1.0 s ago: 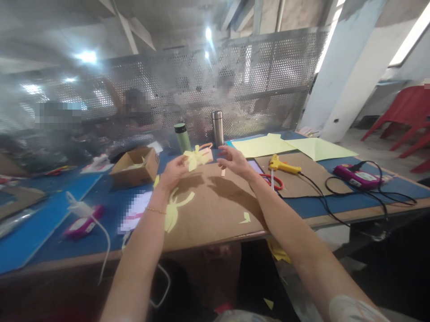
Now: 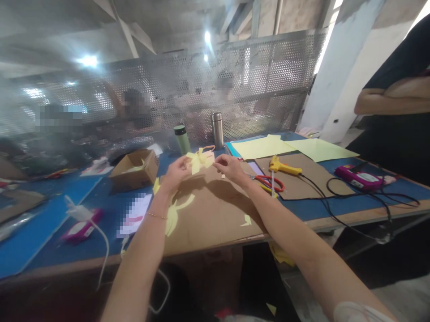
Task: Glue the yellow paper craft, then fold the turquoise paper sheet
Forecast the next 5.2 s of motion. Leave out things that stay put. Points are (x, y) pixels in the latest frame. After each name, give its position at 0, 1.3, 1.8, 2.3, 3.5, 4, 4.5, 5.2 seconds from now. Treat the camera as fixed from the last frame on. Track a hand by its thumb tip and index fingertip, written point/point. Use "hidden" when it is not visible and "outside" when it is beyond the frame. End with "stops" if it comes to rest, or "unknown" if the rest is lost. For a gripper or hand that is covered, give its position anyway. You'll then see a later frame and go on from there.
yellow and pink paper craft with bow: (201, 161) (202, 154) (202, 154) (203, 156) (202, 161) (210, 168) (212, 171) (215, 173)
left hand: (195, 170)/(194, 158) (190, 161)/(187, 163) (192, 162)/(189, 165) (192, 163)/(188, 165) (193, 158)/(197, 156) (202, 163)/(206, 166) (205, 166)/(208, 169) (208, 170)/(210, 173)
right hand: (210, 163)/(216, 166) (213, 159)/(219, 162) (214, 159)/(220, 161) (214, 161)/(220, 164) (215, 166)/(218, 168) (219, 156)/(216, 161) (216, 163)/(212, 166) (214, 166)/(212, 168)

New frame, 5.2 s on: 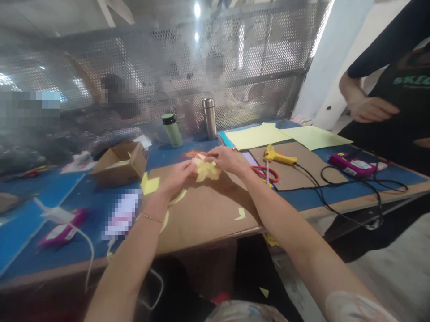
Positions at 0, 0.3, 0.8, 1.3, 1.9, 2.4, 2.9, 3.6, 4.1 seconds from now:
yellow and pink paper craft with bow: (206, 168) (203, 167) (200, 164) (204, 164) (206, 168) (205, 169) (202, 168) (201, 165) (198, 168)
left hand: (199, 166)/(201, 168) (196, 164)/(199, 167) (193, 160)/(197, 163) (200, 170)/(198, 168) (199, 173)/(193, 174) (204, 171)/(203, 167) (200, 169)/(199, 165) (197, 167)/(197, 160) (196, 161)/(200, 155)
right hand: (205, 161)/(204, 162) (210, 157)/(207, 161) (215, 157)/(207, 158) (216, 158)/(206, 157) (212, 160)/(207, 160) (213, 161)/(205, 162) (215, 165)/(211, 170) (211, 160)/(205, 162) (209, 159)/(203, 161)

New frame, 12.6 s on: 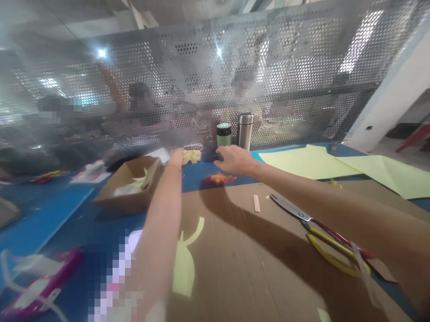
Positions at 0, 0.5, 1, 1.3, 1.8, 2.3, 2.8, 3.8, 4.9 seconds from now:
pale yellow paper sheet: (302, 163) (302, 163) (302, 163) (302, 163) (302, 163) (302, 163) (288, 176) (240, 220) (249, 232)
right hand: (215, 164)/(217, 160) (237, 171)/(234, 167) (229, 211)/(231, 218) outside outside (310, 182)/(305, 181) unknown

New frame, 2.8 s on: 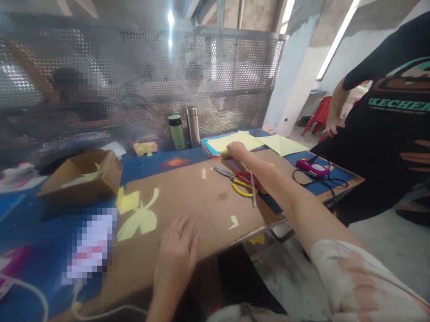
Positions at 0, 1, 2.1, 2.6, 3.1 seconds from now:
pale yellow paper sheet: (224, 153) (185, 182) (195, 193) stops
left hand: (194, 235)/(194, 222) (183, 234)/(179, 211) (187, 225)/(193, 216) (186, 230)/(194, 215) (187, 225)/(195, 214)

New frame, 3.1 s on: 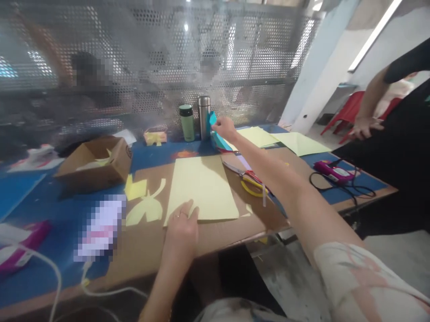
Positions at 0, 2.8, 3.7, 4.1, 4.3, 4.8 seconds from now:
turquoise paper sheet: (217, 132) (212, 241) (239, 247) (220, 250) (222, 257) (222, 251)
left hand: (191, 218)/(200, 209) (186, 242)/(194, 232) (190, 239)/(198, 226) (192, 245)/(203, 234) (190, 241)/(202, 233) unknown
right hand: (214, 127)/(213, 129) (249, 231)/(237, 216) unknown

